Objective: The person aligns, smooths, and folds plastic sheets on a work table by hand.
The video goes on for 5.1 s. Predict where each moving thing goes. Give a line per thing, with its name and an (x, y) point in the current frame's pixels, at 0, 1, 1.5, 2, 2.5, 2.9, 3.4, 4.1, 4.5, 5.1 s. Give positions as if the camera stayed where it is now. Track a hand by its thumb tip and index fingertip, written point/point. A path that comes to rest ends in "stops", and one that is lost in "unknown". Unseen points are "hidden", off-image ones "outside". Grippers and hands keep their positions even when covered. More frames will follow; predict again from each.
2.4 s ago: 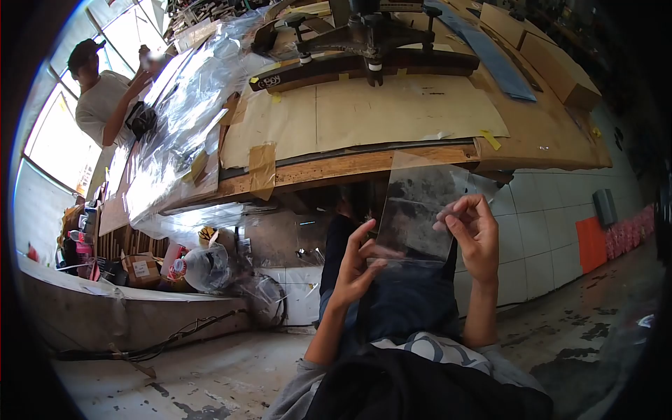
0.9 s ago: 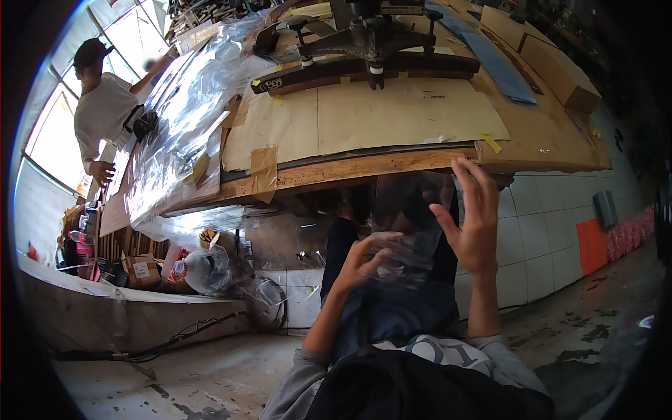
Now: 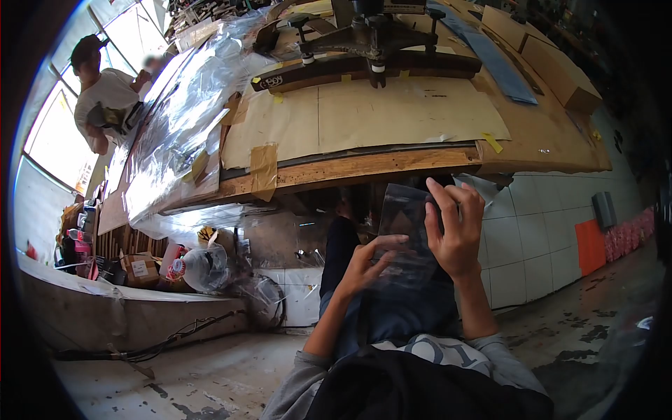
clear plastic sheets: (407, 236) (395, 228) (403, 249) (394, 216) (395, 210) (397, 184) (395, 174) (394, 167) stops
left hand: (394, 253)/(402, 238) (384, 243)/(369, 211) (387, 271)/(380, 259) (394, 261)/(384, 242) (387, 204)/(377, 191) (395, 180)/(385, 168) (389, 166)/(378, 155) (385, 151)/(353, 127) (384, 154)/(361, 128) (385, 153)/(362, 129)
right hand: (428, 208)/(432, 182) (400, 292)/(394, 285) (423, 242)/(419, 240) (395, 73)/(392, 77) (380, 138)/(407, 154) (381, 123)/(406, 131) (376, 120)/(401, 119) (376, 118)/(396, 103) stops

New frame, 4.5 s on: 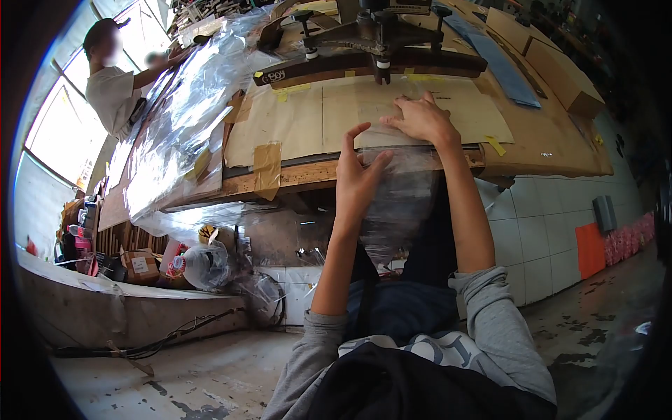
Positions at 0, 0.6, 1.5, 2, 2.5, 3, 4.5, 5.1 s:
left hand: (388, 154)/(366, 128) (389, 153)/(367, 129) (388, 153)/(366, 129) (389, 154)/(367, 130) (390, 154)/(368, 129) (391, 154)/(369, 129) (390, 156)/(378, 138) (390, 156)/(378, 139)

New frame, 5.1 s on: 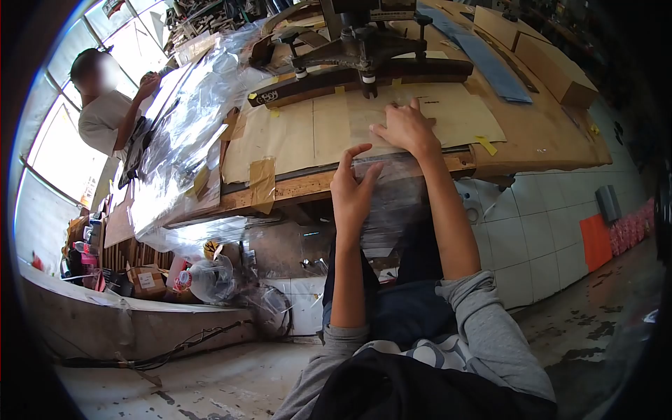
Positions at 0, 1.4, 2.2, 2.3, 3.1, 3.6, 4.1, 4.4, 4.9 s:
right hand: (372, 127)/(393, 116) (372, 127)/(392, 116) (372, 126)/(394, 115) (372, 128)/(393, 116) (372, 129)/(392, 117) (372, 127)/(392, 116) (372, 129)/(391, 116) (372, 127)/(392, 114) (385, 109)/(399, 113)

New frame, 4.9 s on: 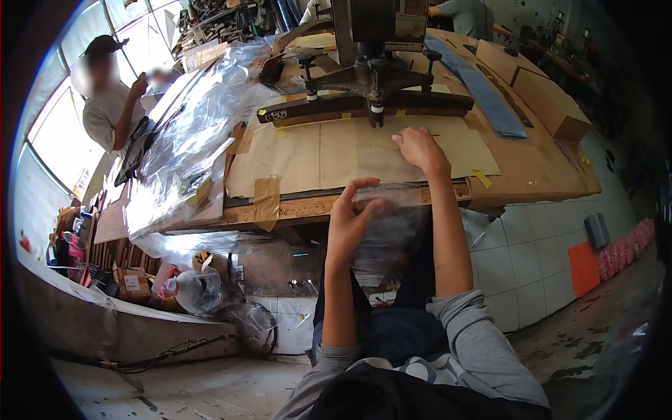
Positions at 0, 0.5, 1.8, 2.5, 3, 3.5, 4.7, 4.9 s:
left hand: (383, 202)/(377, 184) (393, 227)/(381, 218) (393, 229)/(380, 220) (385, 184)/(376, 181) (385, 177)/(376, 175) (377, 171)/(369, 169) stops
right hand: (389, 139)/(402, 144) (403, 139)/(404, 126) (411, 145)/(396, 137) (391, 140)/(379, 131) (396, 145)/(390, 137) (393, 142)/(388, 134) (393, 145)/(392, 138) (393, 146)/(392, 138)

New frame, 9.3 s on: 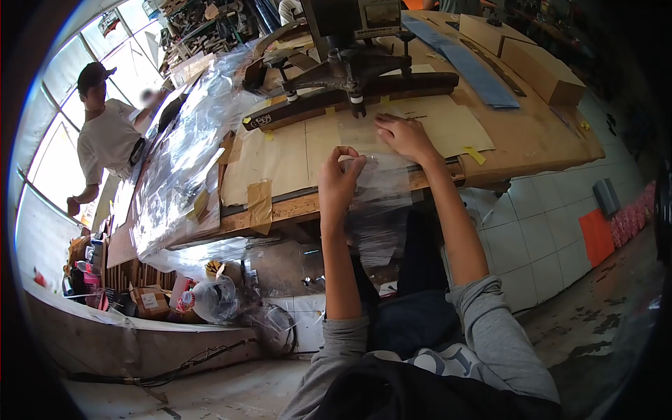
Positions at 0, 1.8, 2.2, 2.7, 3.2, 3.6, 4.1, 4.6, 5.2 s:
right hand: (379, 131)/(375, 120) (379, 131)/(376, 120) (379, 131)/(376, 122) (379, 131)/(376, 121) (380, 130)/(377, 120) (392, 135)/(392, 127) (397, 136)/(396, 131) stops

